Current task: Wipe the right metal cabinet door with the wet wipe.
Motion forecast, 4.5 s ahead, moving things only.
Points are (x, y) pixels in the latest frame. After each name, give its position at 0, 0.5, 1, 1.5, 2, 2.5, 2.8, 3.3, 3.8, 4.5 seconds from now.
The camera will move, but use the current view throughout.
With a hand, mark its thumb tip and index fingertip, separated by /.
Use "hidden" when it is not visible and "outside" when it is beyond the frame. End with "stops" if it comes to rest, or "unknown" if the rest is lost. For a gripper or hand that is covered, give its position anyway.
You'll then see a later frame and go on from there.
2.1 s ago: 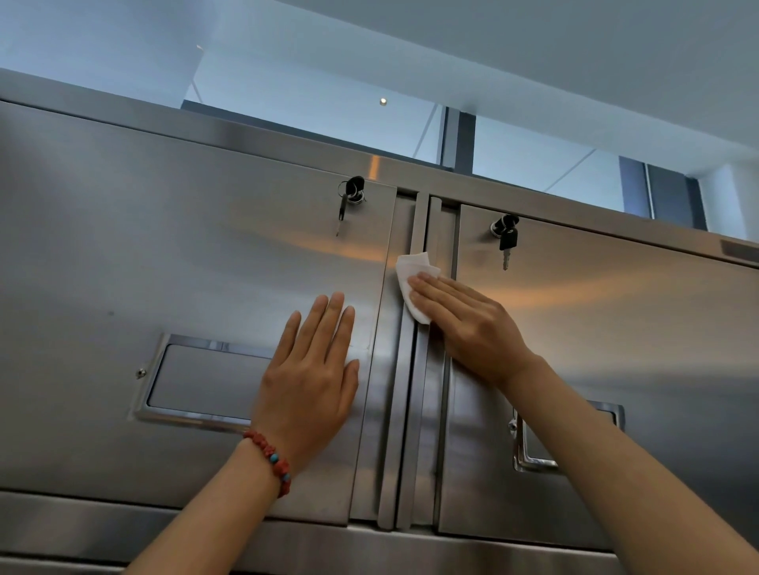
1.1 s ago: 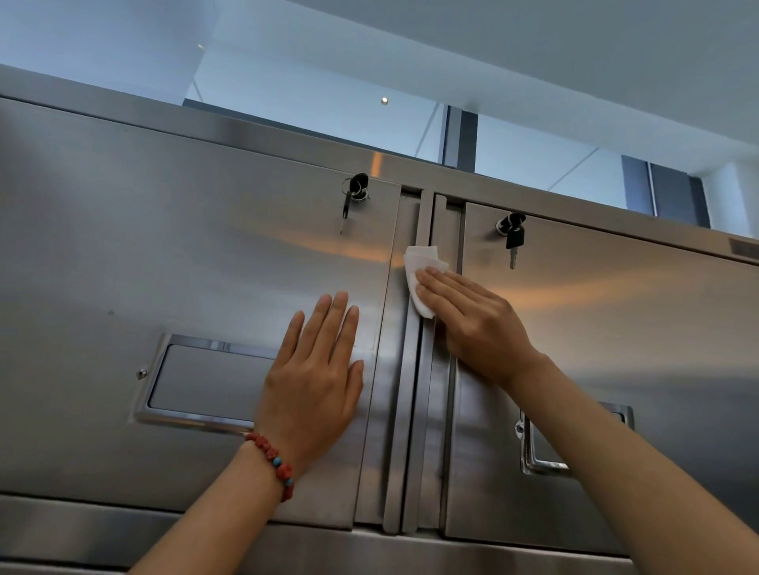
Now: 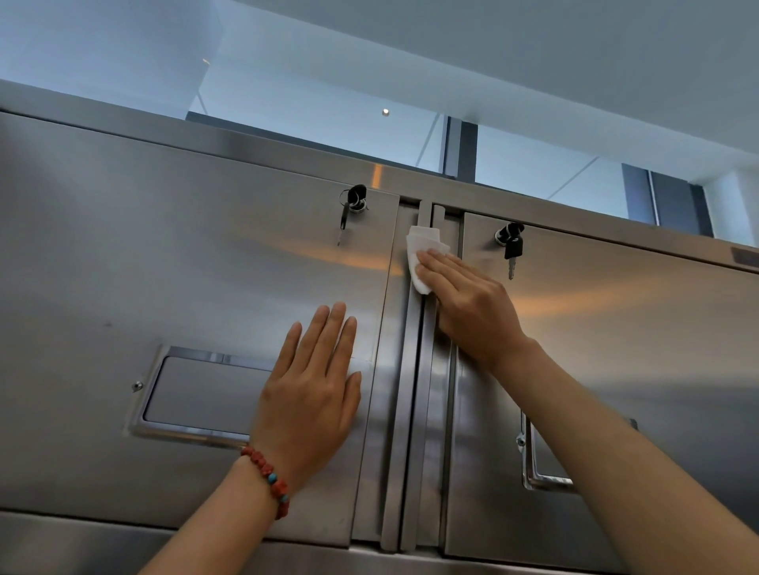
white wet wipe: (423, 255) (421, 261) (424, 235) (418, 272) (413, 318) (409, 343) (411, 330) (412, 329) (413, 320) (412, 328)
right hand: (440, 288)/(423, 268) (437, 282)/(421, 269) (443, 269)/(424, 245) (433, 309)/(419, 284) (422, 357)/(414, 328) (420, 379)/(413, 351) (420, 370)/(413, 341) (421, 369)/(414, 341) (425, 360)/(415, 331) (424, 367)/(413, 340)

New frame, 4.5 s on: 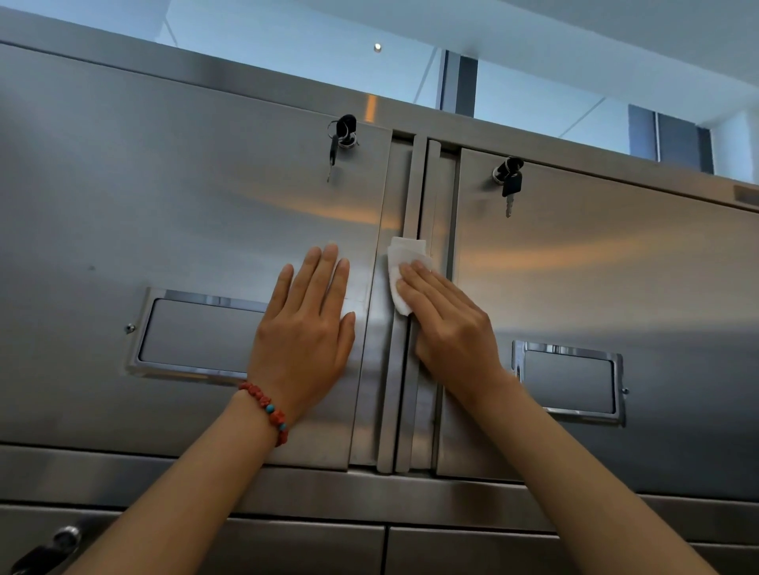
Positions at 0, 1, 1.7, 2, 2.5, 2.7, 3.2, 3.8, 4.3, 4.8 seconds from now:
white wet wipe: (406, 270) (408, 246) (400, 321) (398, 355) (397, 354) (395, 364) (395, 372) (394, 372) (391, 378) (387, 393)
right hand: (418, 309)/(407, 282) (415, 288)/(408, 260) (407, 358)/(402, 329) (402, 393)/(398, 364) (401, 389)/(398, 362) (403, 397)/(398, 369) (403, 401)/(397, 375) (402, 402)/(396, 375) (401, 410)/(393, 385) (401, 420)/(391, 398)

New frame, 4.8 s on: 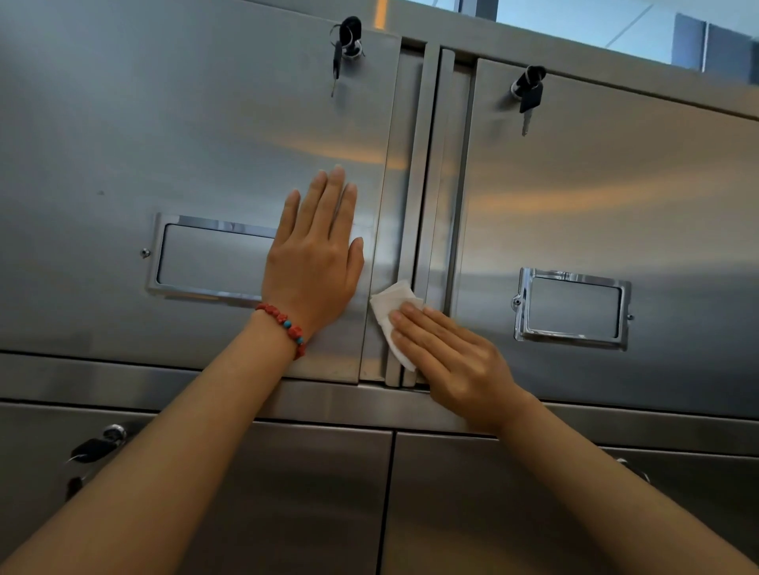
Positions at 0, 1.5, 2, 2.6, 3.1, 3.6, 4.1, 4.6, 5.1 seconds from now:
white wet wipe: (395, 318) (400, 275) (399, 274) (412, 185) (421, 121) (424, 114) (423, 117) (425, 109) (425, 109)
right hand: (408, 342)/(398, 322) (419, 299)/(408, 277) (418, 295)/(406, 277) (427, 212)/(416, 192) (448, 153)/(424, 134) (446, 149)/(425, 128) (442, 150)/(422, 131) (445, 148)/(426, 121) (445, 147)/(427, 121)

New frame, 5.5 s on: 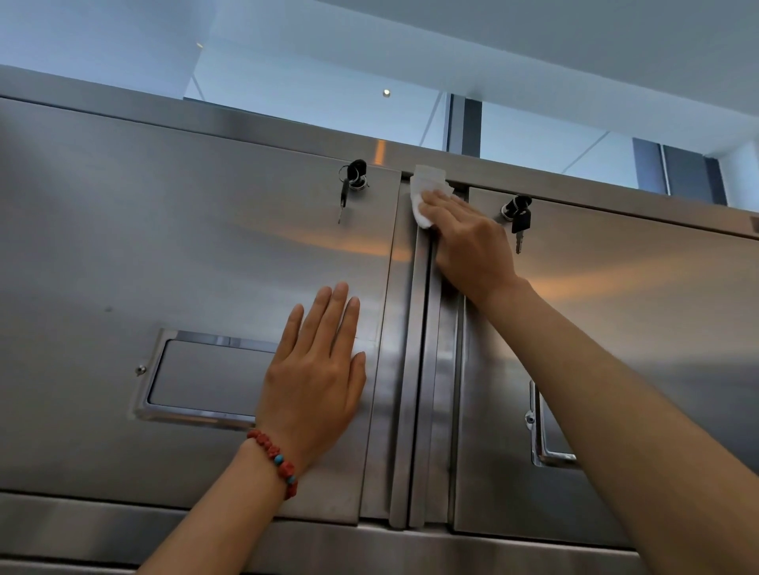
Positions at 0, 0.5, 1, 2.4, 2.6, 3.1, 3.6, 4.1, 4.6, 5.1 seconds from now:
white wet wipe: (427, 193) (420, 248) (418, 297) (524, 528) outside outside outside outside outside outside
left hand: (360, 347)/(348, 300) (361, 345)/(348, 299) (362, 345)/(348, 302) outside/(422, 520) outside outside outside outside outside outside
right hand: (445, 228)/(429, 205) (434, 286)/(422, 261) (424, 338)/(416, 310) outside/(530, 554) outside outside outside outside outside outside

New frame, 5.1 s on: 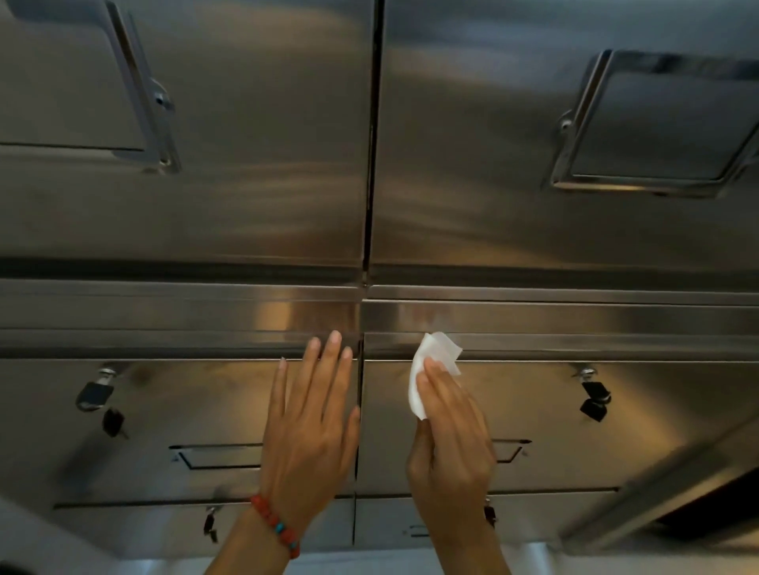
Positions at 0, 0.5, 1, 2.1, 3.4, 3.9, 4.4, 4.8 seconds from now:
white wet wipe: (432, 369) (416, 352) (406, 342) (385, 341) (388, 341) (392, 345) stops
right hand: (428, 396)/(425, 373) (411, 381)/(405, 358) (400, 370)/(393, 346) (381, 366)/(370, 344) (394, 364)/(375, 345) (405, 364)/(386, 348) stops

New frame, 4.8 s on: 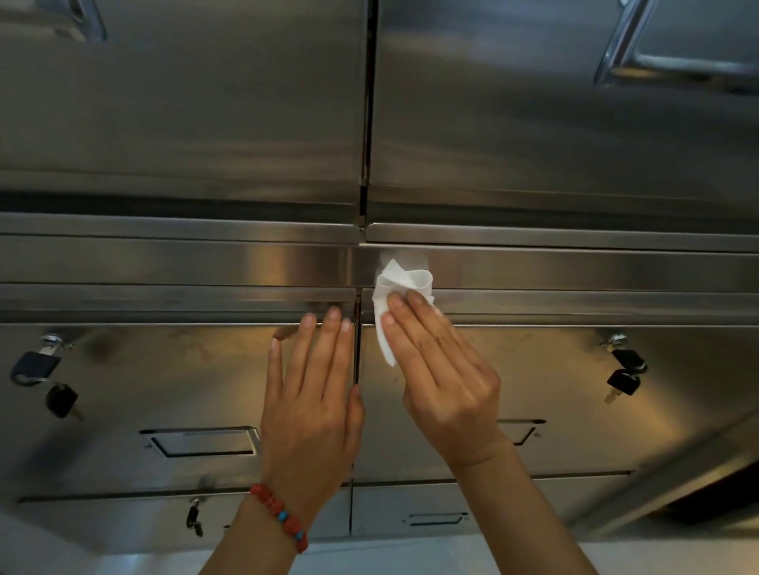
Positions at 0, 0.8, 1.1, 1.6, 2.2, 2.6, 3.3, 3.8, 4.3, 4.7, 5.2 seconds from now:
white wet wipe: (401, 300) (395, 301) (433, 302) (485, 300) (513, 300) (536, 302) (547, 304) (511, 300) (508, 298) (558, 299) (561, 299)
left hand: (352, 376)/(341, 318) (351, 375)/(340, 318) (359, 382)/(346, 320) (404, 383)/(393, 321) (431, 378)/(419, 321) stops
right hand: (406, 326)/(389, 305) (409, 325)/(386, 304) (437, 326)/(424, 305) (486, 330)/(475, 305) (506, 332)/(506, 306) (533, 334)/(527, 308) (550, 333)/(539, 309) (515, 331)/(501, 305) (507, 332)/(497, 304) (561, 329)/(549, 304) (557, 333)/(552, 305)

